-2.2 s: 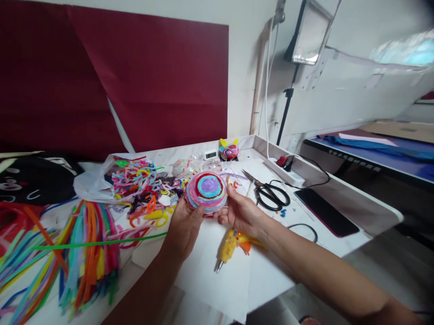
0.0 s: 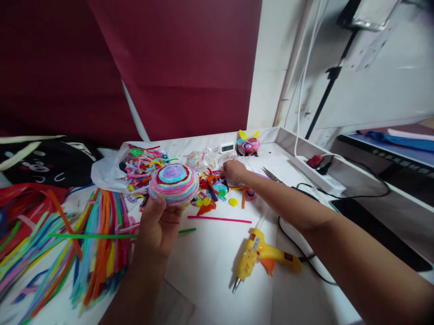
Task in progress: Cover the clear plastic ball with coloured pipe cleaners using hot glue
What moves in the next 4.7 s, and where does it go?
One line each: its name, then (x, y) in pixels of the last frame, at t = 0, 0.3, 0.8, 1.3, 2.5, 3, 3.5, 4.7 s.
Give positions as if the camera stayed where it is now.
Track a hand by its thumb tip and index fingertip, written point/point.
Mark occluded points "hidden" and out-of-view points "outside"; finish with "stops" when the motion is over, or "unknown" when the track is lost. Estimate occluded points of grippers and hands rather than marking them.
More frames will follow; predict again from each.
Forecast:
ball wrapped in coloured pipe cleaners: (174, 183) (172, 185) (191, 190) (225, 211) (218, 231) (208, 230) stops
pink pipe cleaner loop: (217, 172) (216, 171) (226, 162) (255, 193) (262, 210) (257, 219) (255, 214) (267, 204)
left hand: (165, 196)/(162, 190) (163, 196)/(158, 189) (181, 200)/(177, 187) (215, 212)/(217, 204) (205, 230)/(201, 218) (230, 215)/(227, 201) (246, 204)/(249, 203) (256, 216)/(267, 209)
right hand: (221, 172)/(222, 168) (221, 169)/(222, 165) (230, 160)/(230, 159) (257, 191)/(264, 186) (264, 208)/(268, 203) (260, 212)/(263, 206) (257, 206)/(255, 202) (261, 213)/(265, 215)

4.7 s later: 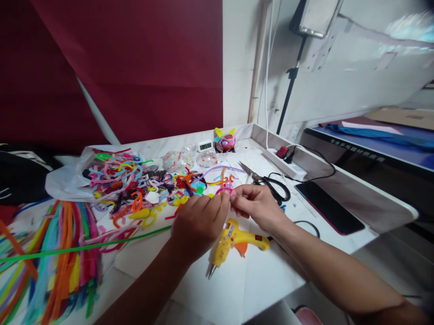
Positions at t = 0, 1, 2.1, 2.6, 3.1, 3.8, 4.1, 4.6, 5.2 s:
pink pipe cleaner loop: (226, 192) (230, 194) (225, 205) (216, 203) (227, 198) (225, 199) (224, 199) (227, 201) (222, 202)
left hand: (223, 206)/(233, 198) (225, 206)/(229, 206) (222, 201)/(226, 211) (224, 202)/(227, 206) (222, 205)/(224, 206) (219, 206)/(222, 213) (219, 207)/(221, 216) (225, 206)/(224, 219) (223, 200)/(223, 210)
right hand: (226, 203)/(231, 204) (239, 203)/(239, 211) (233, 197)/(227, 189) (237, 198)/(232, 199) (234, 203)/(231, 205) (235, 204)/(232, 208) (235, 205)/(232, 209) (236, 205)/(235, 211) (243, 197)/(235, 193)

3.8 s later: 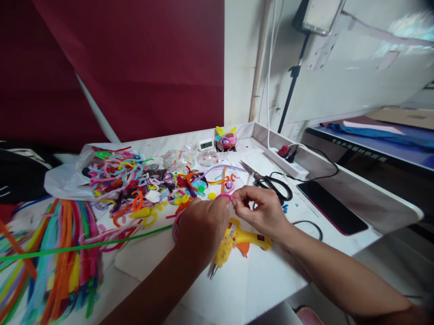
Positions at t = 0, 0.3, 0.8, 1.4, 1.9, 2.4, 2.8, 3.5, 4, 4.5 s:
pink pipe cleaner loop: (227, 199) (226, 198) (229, 200) (224, 201) (218, 199) (217, 202) (226, 200) (212, 198) (214, 201) (220, 204)
left hand: (222, 205)/(224, 213) (221, 206)/(223, 215) (227, 205)/(226, 219) (225, 199)/(226, 209) (222, 197)/(226, 208) (226, 201)/(227, 214) (227, 202)/(227, 215) (219, 195)/(221, 207) (223, 198)/(223, 210) (229, 204)/(225, 217)
right hand: (238, 203)/(234, 208) (238, 205)/(234, 208) (239, 204)/(238, 210) (245, 196)/(237, 192) (237, 195)/(229, 197) (237, 194)/(234, 202) (236, 195)/(236, 203) (230, 236)/(240, 246) (232, 248)/(227, 254) (233, 212)/(237, 212)

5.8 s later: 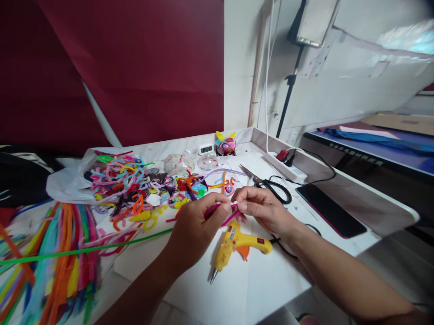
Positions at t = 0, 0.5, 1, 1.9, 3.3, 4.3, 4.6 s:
pink pipe cleaner loop: (223, 213) (222, 215) (222, 216) (228, 219) (235, 232) (231, 206) (232, 201)
left hand: (229, 206)/(231, 211) (226, 200)/(228, 208) (222, 202)/(228, 195) (219, 202)/(226, 199) (233, 216)/(236, 220) (225, 207)/(229, 201) (227, 208)/(227, 206)
right hand: (238, 207)/(238, 210) (235, 216)/(232, 210) (234, 212)/(229, 208) (234, 210)/(233, 212) (241, 223)/(246, 224) (236, 210)/(231, 209) (240, 210)/(229, 207)

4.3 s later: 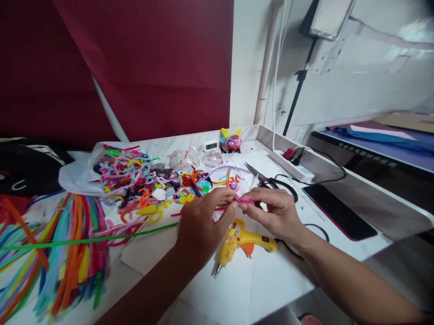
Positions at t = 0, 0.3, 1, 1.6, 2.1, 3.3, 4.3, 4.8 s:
pink pipe cleaner loop: (237, 202) (239, 197) (240, 197) (240, 202) (239, 207) (235, 207) (230, 206) (231, 191)
left hand: (231, 203)/(235, 198) (233, 205)/(233, 203) (227, 204)/(232, 204) (225, 208)/(229, 216) (227, 211)/(231, 218) (229, 198)/(230, 203) (229, 194)/(229, 203) (234, 204)/(240, 205)
right hand: (242, 207)/(237, 205) (246, 207)/(235, 203) (244, 210)/(231, 204) (241, 214)/(229, 214) (242, 218)/(234, 216) (240, 209)/(235, 204) (244, 208)/(242, 206) (245, 193)/(247, 190)

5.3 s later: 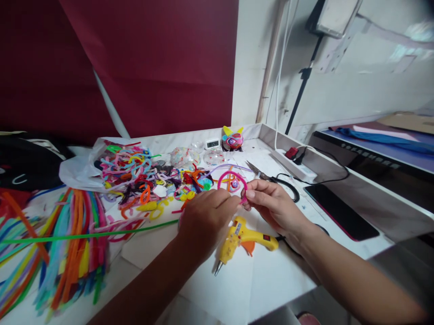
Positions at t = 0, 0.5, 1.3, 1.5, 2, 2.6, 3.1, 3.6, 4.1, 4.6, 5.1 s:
pink pipe cleaner loop: (232, 186) (226, 183) (224, 187) (229, 190) (232, 199) (228, 222) (226, 218) (236, 242) (239, 246) (245, 264) (255, 293)
left hand: (234, 204)/(237, 208) (233, 202)/(234, 204) (237, 207)/(236, 217) (234, 206)/(238, 211) (239, 217)/(234, 227) (226, 243)/(226, 265) (223, 239)/(228, 248) (221, 259)/(232, 273) (229, 267)/(234, 283) (248, 316)/outside (232, 281)/(233, 321)
right hand: (245, 193)/(245, 197) (245, 192)/(242, 189) (244, 207)/(243, 213) (243, 207)/(240, 203) (245, 218)/(246, 221) (244, 242)/(241, 252) (238, 238)/(234, 238) (245, 261)/(234, 267) (246, 269)/(241, 283) (264, 313)/(270, 319) (290, 302)/(299, 305)

